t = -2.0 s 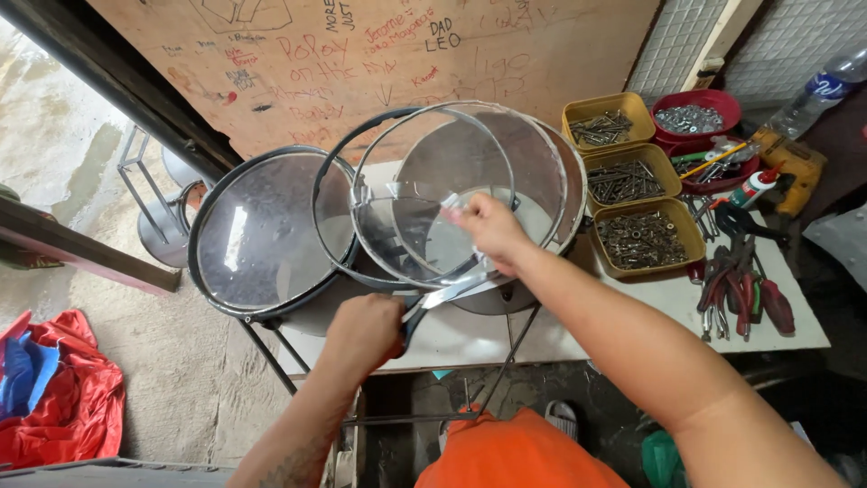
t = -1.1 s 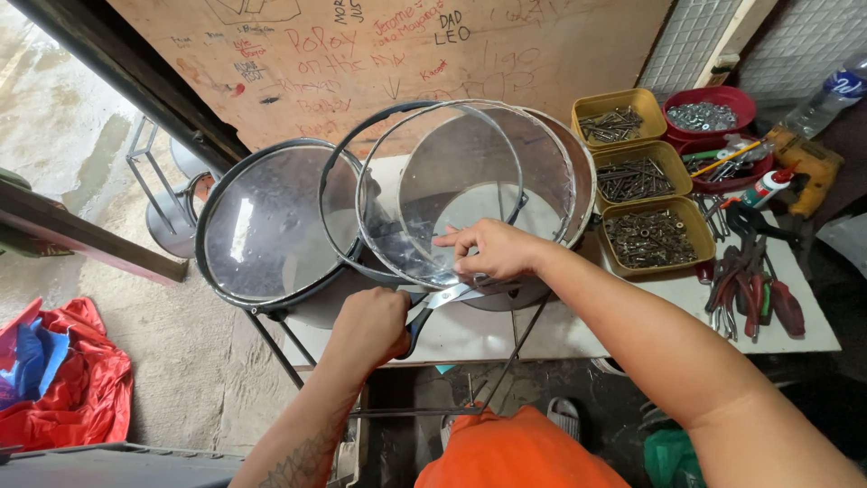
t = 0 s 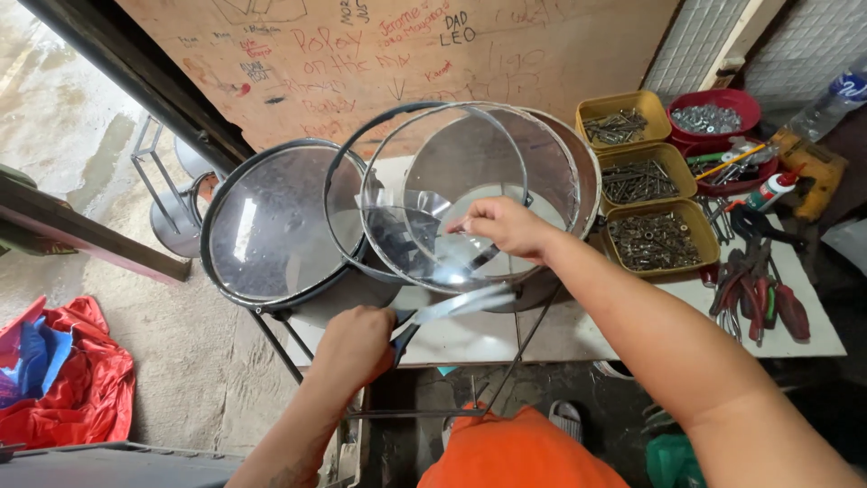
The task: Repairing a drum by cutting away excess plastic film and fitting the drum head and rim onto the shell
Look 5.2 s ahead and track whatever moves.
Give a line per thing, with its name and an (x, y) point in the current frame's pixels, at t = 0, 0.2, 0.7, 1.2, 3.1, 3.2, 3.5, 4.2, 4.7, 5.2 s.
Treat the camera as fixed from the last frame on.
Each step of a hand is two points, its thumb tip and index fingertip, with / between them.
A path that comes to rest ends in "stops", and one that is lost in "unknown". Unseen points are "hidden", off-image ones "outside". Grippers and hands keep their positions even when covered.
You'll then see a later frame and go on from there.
blue-handled scissors: (425, 314) (399, 332) (365, 274) (341, 262) (372, 269) (369, 268) (384, 270) (423, 306) (425, 299) (424, 291)
long clear plastic film strip: (413, 203) (459, 206) (430, 327) (444, 355) (619, 369) hidden hidden hidden hidden hidden
left hand: (380, 349)/(381, 341) (374, 369)/(356, 362) (387, 314)/(366, 320) (395, 288)/(390, 291) (420, 295)/(409, 292) (417, 297)/(406, 291) (431, 308)/(416, 293) (409, 353)/(384, 334) (392, 336)/(373, 327) (384, 320)/(369, 317)
right hand: (464, 226)/(464, 234) (536, 232)/(540, 243) (669, 415)/(659, 402) (528, 399)/(527, 361) (635, 384)/(637, 378) (618, 347)/(620, 336) (567, 256)/(556, 232) (562, 274)/(571, 241) (551, 277)/(550, 255) (552, 273)/(556, 259)

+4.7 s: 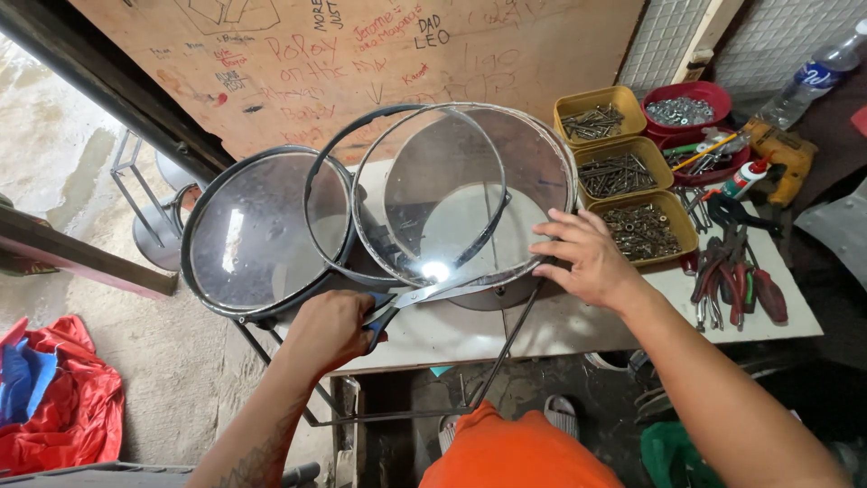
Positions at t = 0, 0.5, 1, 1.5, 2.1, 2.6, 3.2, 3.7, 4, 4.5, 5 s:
left hand: (376, 336)/(356, 328) (368, 321)/(352, 319) (352, 313)/(347, 312) (350, 313)/(344, 312) (350, 308)/(345, 307) (355, 308)/(353, 309) (363, 313)/(361, 313) (356, 317)/(352, 316) (370, 319)/(366, 316) (372, 316)/(367, 313) (365, 308)/(364, 308)
right hand: (533, 271)/(531, 250) (533, 267)/(536, 254) (523, 276)/(527, 256) (497, 285)/(501, 285) (498, 284)/(502, 279) (496, 285)/(499, 272) (491, 284)/(496, 267) (525, 261)/(525, 246) (520, 265)/(523, 249) (511, 278)/(513, 249) (448, 287)/(452, 282)

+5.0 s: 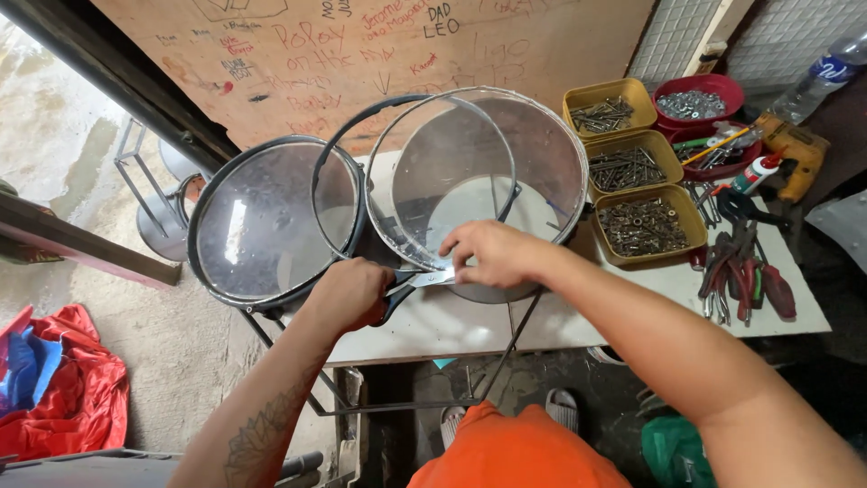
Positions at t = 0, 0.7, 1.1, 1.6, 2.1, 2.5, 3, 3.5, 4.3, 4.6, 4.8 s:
blue-handled scissors: (424, 279) (434, 281) (401, 271) (401, 269) (419, 271) (426, 273) (425, 275) (432, 278) (447, 281) (455, 284) (463, 283)
clear drum head: (475, 182) (476, 183) (501, 184) stops
thin clear plastic film sliver: hidden (457, 229) (454, 236) (450, 245) (446, 254) (445, 254) (447, 251) (447, 246) (449, 237) (453, 233) (455, 231)
left hand: (376, 300)/(374, 300) (381, 305)/(383, 301) (347, 288)/(352, 284) (344, 281)/(352, 281) (361, 287)/(367, 280) (373, 284)/(380, 279) (371, 285)/(381, 279) (378, 291)/(387, 284) (401, 297)/(403, 290) (410, 306)/(406, 301) (419, 305)/(416, 299)
right hand: (458, 280)/(462, 276) (463, 245)/(464, 245) (440, 292)/(442, 266) (437, 271)/(444, 268) (444, 259)/(444, 260) (445, 258)/(447, 259) (445, 251)/(447, 253) (446, 243)/(449, 246) (450, 219)/(451, 224) (456, 208)/(455, 214) (460, 201)/(457, 205)

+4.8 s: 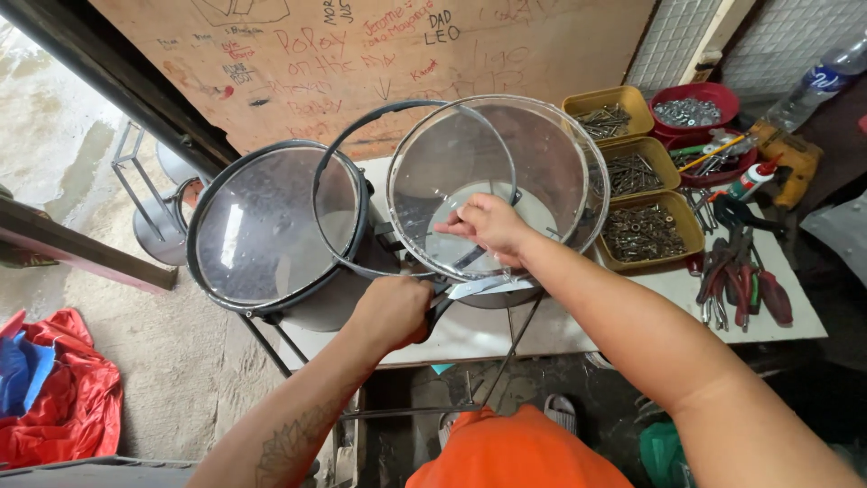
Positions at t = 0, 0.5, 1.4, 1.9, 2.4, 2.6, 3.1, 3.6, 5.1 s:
blue-handled scissors: (463, 289) (439, 293) (435, 292) (387, 259) (479, 328) (592, 352) (631, 352) (642, 326) (676, 293)
clear drum head: (497, 190) (506, 190) (507, 192) (507, 192) (507, 192) (507, 192) (507, 192) (507, 192) (552, 199)
thin clear plastic film sliver: (455, 236) (474, 278) (524, 201) hidden hidden hidden hidden hidden hidden
left hand: (420, 310)/(416, 304) (394, 319)/(393, 311) (386, 322)/(386, 314) (408, 315)/(404, 291) (495, 359)/(484, 345) (560, 399)/(541, 390) (604, 401)/(598, 378) (478, 360)/(478, 344) (399, 278)/(406, 272)
right hand: (460, 206)/(457, 210) (480, 298)/(479, 280) (522, 208)/(520, 209) (691, 457)/(687, 451) (632, 450)/(642, 439) (599, 412)/(590, 365) (610, 345)/(590, 357) (626, 321)/(642, 327) (656, 245)/(651, 234)

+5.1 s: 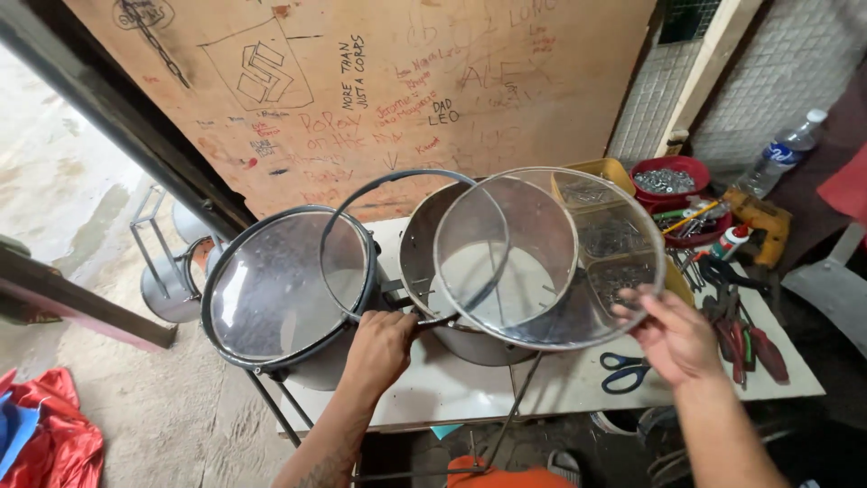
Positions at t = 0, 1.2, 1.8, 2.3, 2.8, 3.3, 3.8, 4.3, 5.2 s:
clear drum head: (549, 258) (512, 275) (514, 272) (529, 236) (494, 220) (508, 297) (501, 296) (496, 296) (490, 289)
dark metal drum rim: (415, 248) (522, 276) (512, 274) (525, 237) (484, 218) (503, 296) (497, 296) (494, 297) (489, 290)
left hand: (407, 332)/(413, 327) (511, 375)/(507, 378) (512, 382)/(512, 359) (450, 292)/(451, 278) (377, 271)/(379, 277) (417, 323)/(419, 325) (387, 326)/(423, 322) (384, 334)/(407, 335) (387, 323)/(383, 320)
right hand: (648, 300)/(642, 290) (589, 330)/(584, 317) (597, 339)/(583, 315) (588, 314)/(578, 292) (637, 277)/(596, 251) (609, 299)/(593, 292) (609, 306)/(593, 324) (596, 314)/(586, 336) (582, 332)/(569, 316)

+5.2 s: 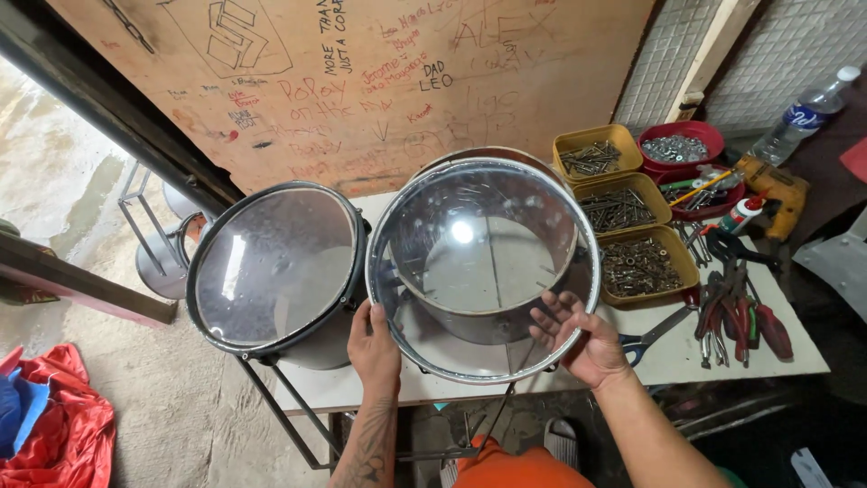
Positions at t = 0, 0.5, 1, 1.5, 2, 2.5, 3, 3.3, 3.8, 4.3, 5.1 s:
clear drum head: (482, 270) (484, 274) (485, 275) (485, 274) (487, 275) (488, 275) (483, 266) (480, 267) (473, 267) (477, 267) (474, 249)
dark metal drum rim: (482, 270) (484, 274) (485, 275) (485, 274) (487, 275) (488, 275) (483, 267) (480, 268) (473, 268) (477, 268) (474, 249)
left hand: (375, 306)/(372, 302) (372, 291)/(384, 299) (367, 288)/(388, 307) (365, 290)/(389, 305) (363, 293)/(392, 301) (395, 332)/(407, 327) (382, 313)/(395, 307) (390, 317)/(392, 307) (429, 351)/(415, 343) (395, 322)/(383, 312) (433, 337)/(411, 321)
right hand: (578, 314)/(565, 296) (591, 299)/(562, 295) (595, 298)/(570, 308) (606, 301)/(566, 303) (607, 300)/(567, 306) (595, 319)/(576, 310) (589, 312)/(571, 309) (575, 324)/(564, 314) (553, 341)/(547, 325) (587, 297)/(571, 290) (532, 334)/(524, 321)

